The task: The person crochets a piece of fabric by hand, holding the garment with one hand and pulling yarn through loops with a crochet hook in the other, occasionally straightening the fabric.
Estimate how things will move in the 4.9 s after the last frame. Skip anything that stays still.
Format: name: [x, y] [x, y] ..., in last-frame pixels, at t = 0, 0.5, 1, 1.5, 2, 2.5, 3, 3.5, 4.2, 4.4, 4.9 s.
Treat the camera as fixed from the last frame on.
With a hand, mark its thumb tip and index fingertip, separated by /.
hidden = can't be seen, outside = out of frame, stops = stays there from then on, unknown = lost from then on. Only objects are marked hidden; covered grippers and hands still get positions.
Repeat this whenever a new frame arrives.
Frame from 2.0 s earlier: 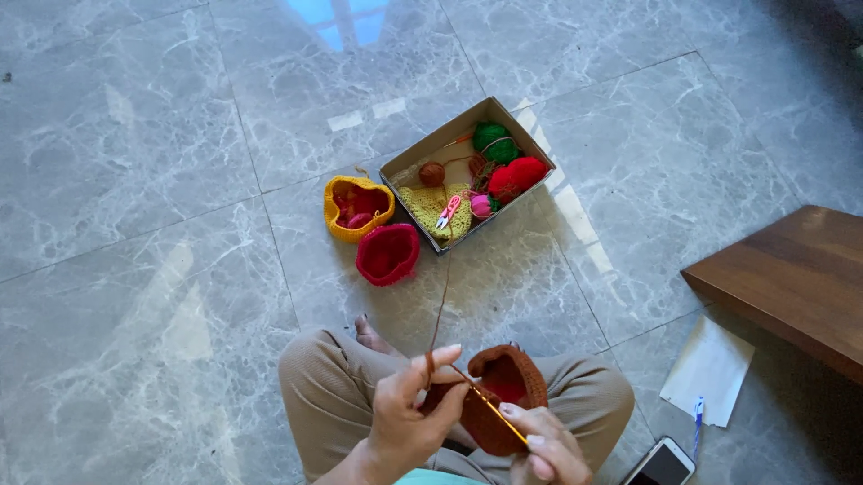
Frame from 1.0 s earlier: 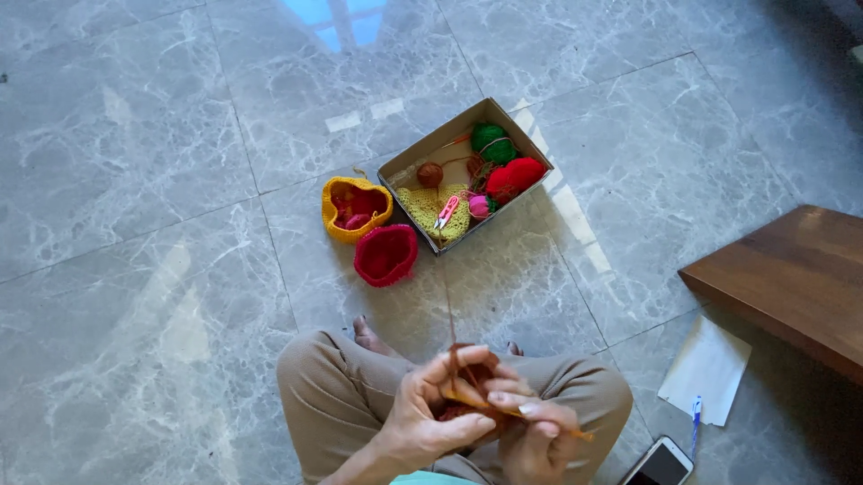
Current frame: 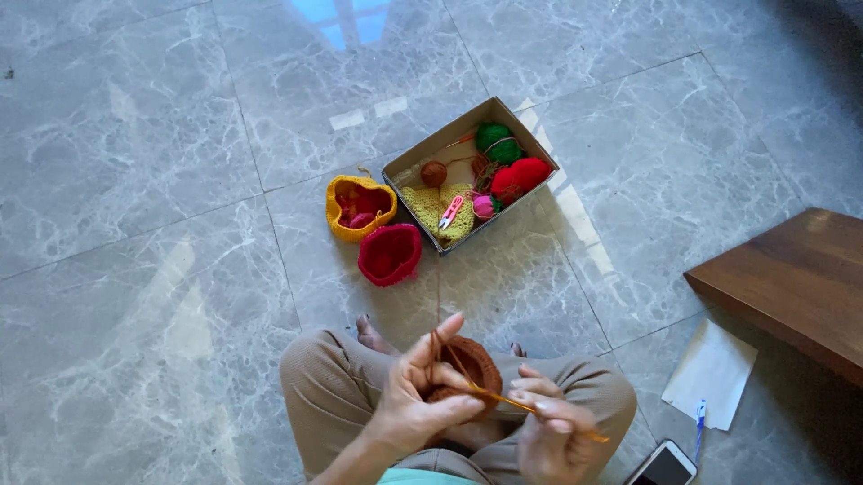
rust-brown crochet piece: [467, 380] [465, 401] [467, 402] [484, 397] [487, 401] [473, 401] [479, 394] [459, 395] [467, 400] [455, 402] [466, 404]
gold crochet hook: [537, 412] [533, 425] [509, 391] [528, 409] [523, 431] [540, 440] [497, 413] [547, 428] [540, 422] [546, 416] [526, 378]
left hand: [471, 405]/[454, 319] [445, 421]/[462, 329] [467, 419]/[471, 331] [453, 407]/[464, 344] [448, 392]/[445, 345] [457, 409]/[461, 346] [490, 425]/[479, 342] [455, 415]/[457, 322] [449, 421]/[469, 332] [446, 423]/[470, 346] [470, 415]/[471, 341]
right hand: [560, 427]/[546, 410] [565, 442]/[544, 425] [543, 392]/[524, 386] [555, 425]/[537, 410] [552, 455]/[544, 433] [576, 468]/[557, 438] [515, 444]/[516, 427] [587, 449]/[569, 426] [570, 436]/[548, 418] [586, 415]/[558, 409] [558, 376]/[534, 378]

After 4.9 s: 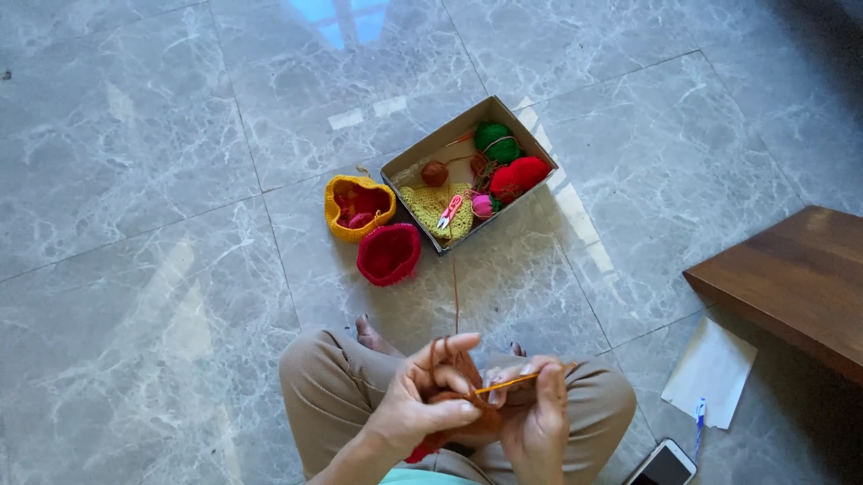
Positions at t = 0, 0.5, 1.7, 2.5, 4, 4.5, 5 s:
rust-brown crochet piece: [465, 404] [473, 401] [475, 419] [468, 358] [473, 367] stops
gold crochet hook: [526, 377] [514, 389] [539, 417] [535, 388] [507, 384] [522, 381] [535, 392]
left hand: [470, 415]/[470, 341] [481, 415]/[469, 324] [449, 401]/[446, 340] [451, 374]/[451, 313] [480, 401]/[436, 301] [475, 399]/[433, 300] [476, 399]/[423, 300]
right hand: [557, 375]/[533, 377] [542, 401]/[517, 384] [567, 427]/[545, 411] [565, 407]/[543, 386] [525, 403]/[511, 384] [556, 396]/[533, 379] [561, 411]/[541, 391]

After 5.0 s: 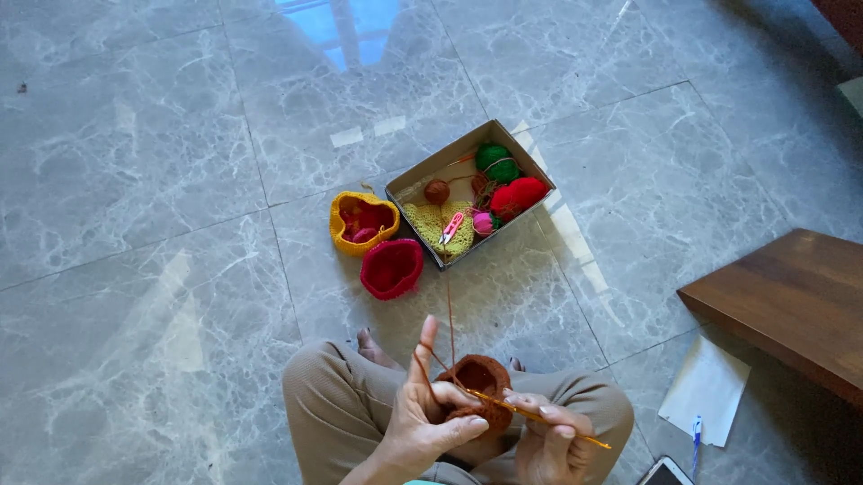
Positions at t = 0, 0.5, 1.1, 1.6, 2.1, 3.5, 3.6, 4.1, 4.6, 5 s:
rust-brown crochet piece: [477, 395] [471, 394] [475, 404] [475, 402] [475, 401] [469, 399] [474, 399] [471, 411] [455, 419] [484, 409]
gold crochet hook: [538, 418] [511, 420] [513, 418] [516, 423] [516, 429] [539, 431] [521, 427] [514, 429] [541, 439] [521, 405]
left hand: [480, 424]/[429, 323] [490, 432]/[421, 336] [484, 433]/[419, 328] [487, 432]/[418, 329] [490, 435]/[427, 330] [466, 428]/[452, 330] [482, 430]/[452, 330] [467, 434]/[451, 330] [439, 440]/[471, 354] [471, 425]/[469, 340]
right hand: [564, 437]/[544, 416] [517, 449]/[515, 426] [527, 438]/[518, 420] [539, 450]/[533, 428] [542, 472]/[534, 447] [572, 441]/[551, 429] [548, 441]/[533, 426] [524, 452]/[518, 436] [579, 443]/[556, 434] [541, 412]/[526, 404]

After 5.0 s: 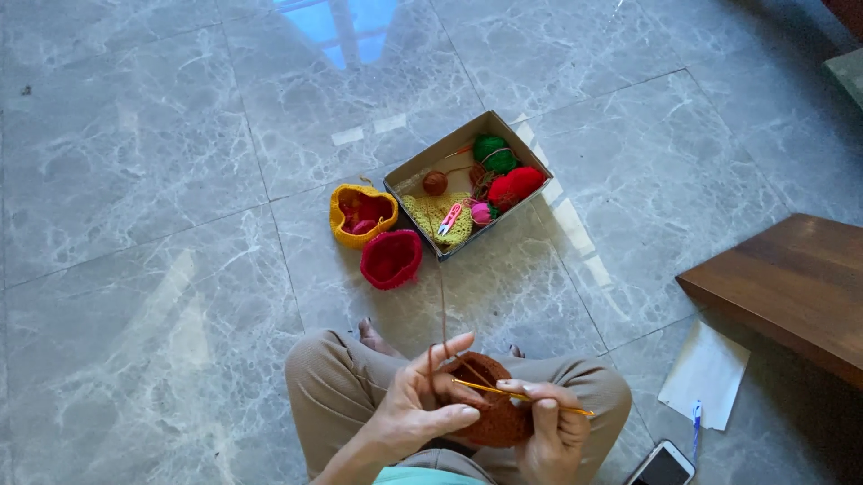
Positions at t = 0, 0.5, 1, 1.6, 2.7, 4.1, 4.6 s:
gold crochet hook: [523, 397] [533, 410] [539, 422] [528, 438] [550, 443] [522, 410] [533, 407]
left hand: [473, 416]/[471, 333] [466, 408]/[466, 339] [462, 404]/[451, 340] [469, 415]/[456, 333] [455, 407]/[446, 327] [470, 415]/[468, 347] [465, 408]/[464, 347]
right hand: [544, 404]/[528, 396] [558, 420]/[543, 407] [571, 437]/[557, 418] [558, 471]/[546, 446] [588, 468]/[564, 444] [543, 423]/[531, 409] [567, 421]/[546, 405]

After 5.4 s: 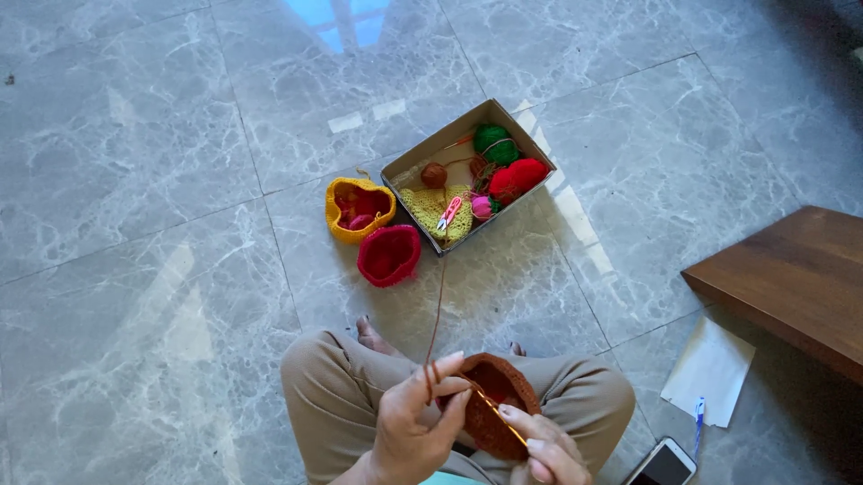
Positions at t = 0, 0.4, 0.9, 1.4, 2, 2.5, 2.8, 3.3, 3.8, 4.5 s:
rust-brown crochet piece: [495, 404] [483, 395] [477, 395] [479, 399] [474, 388] [480, 398] [465, 394] [479, 395] [488, 403] [481, 403]
gold crochet hook: [519, 436] [504, 415] [552, 429] [501, 408] [550, 433] [514, 416] [538, 424] [522, 403] [525, 414] [554, 436]
left hand: [463, 397]/[456, 357] [482, 422]/[454, 323] [465, 411]/[460, 339] [479, 414]/[462, 324] [472, 413]/[465, 333] [476, 423]/[469, 329] [452, 416]/[461, 340] [487, 425]/[488, 348] [482, 421]/[475, 345] [466, 411]/[467, 350]
right hand: [546, 466]/[539, 445] [502, 444]/[509, 430] [590, 456]/[569, 431] [512, 444]/[515, 428] [581, 453]/[560, 429] [542, 447]/[527, 425] [572, 442]/[552, 425] [546, 418]/[529, 403] [534, 433]/[534, 414] [586, 456]/[569, 433]

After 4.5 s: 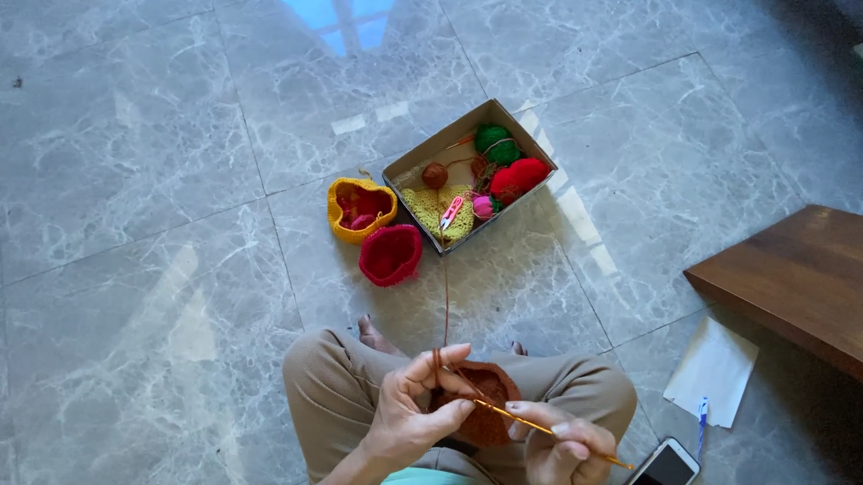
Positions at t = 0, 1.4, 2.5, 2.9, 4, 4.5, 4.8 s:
gold crochet hook: [553, 434] [527, 413] [561, 439] [514, 418] [511, 421] [547, 433] [513, 397]
left hand: [466, 409]/[467, 349] [493, 433]/[484, 342] [458, 412]/[460, 339] [493, 427]/[457, 335] [483, 433]/[469, 333] [449, 428]/[469, 359] [476, 417]/[467, 329]
right hand: [584, 453]/[568, 431] [563, 432]/[542, 412] [596, 459]/[576, 438] [513, 433]/[515, 420] [523, 453]/[524, 439] [584, 446]/[561, 431] [516, 403]/[512, 395]

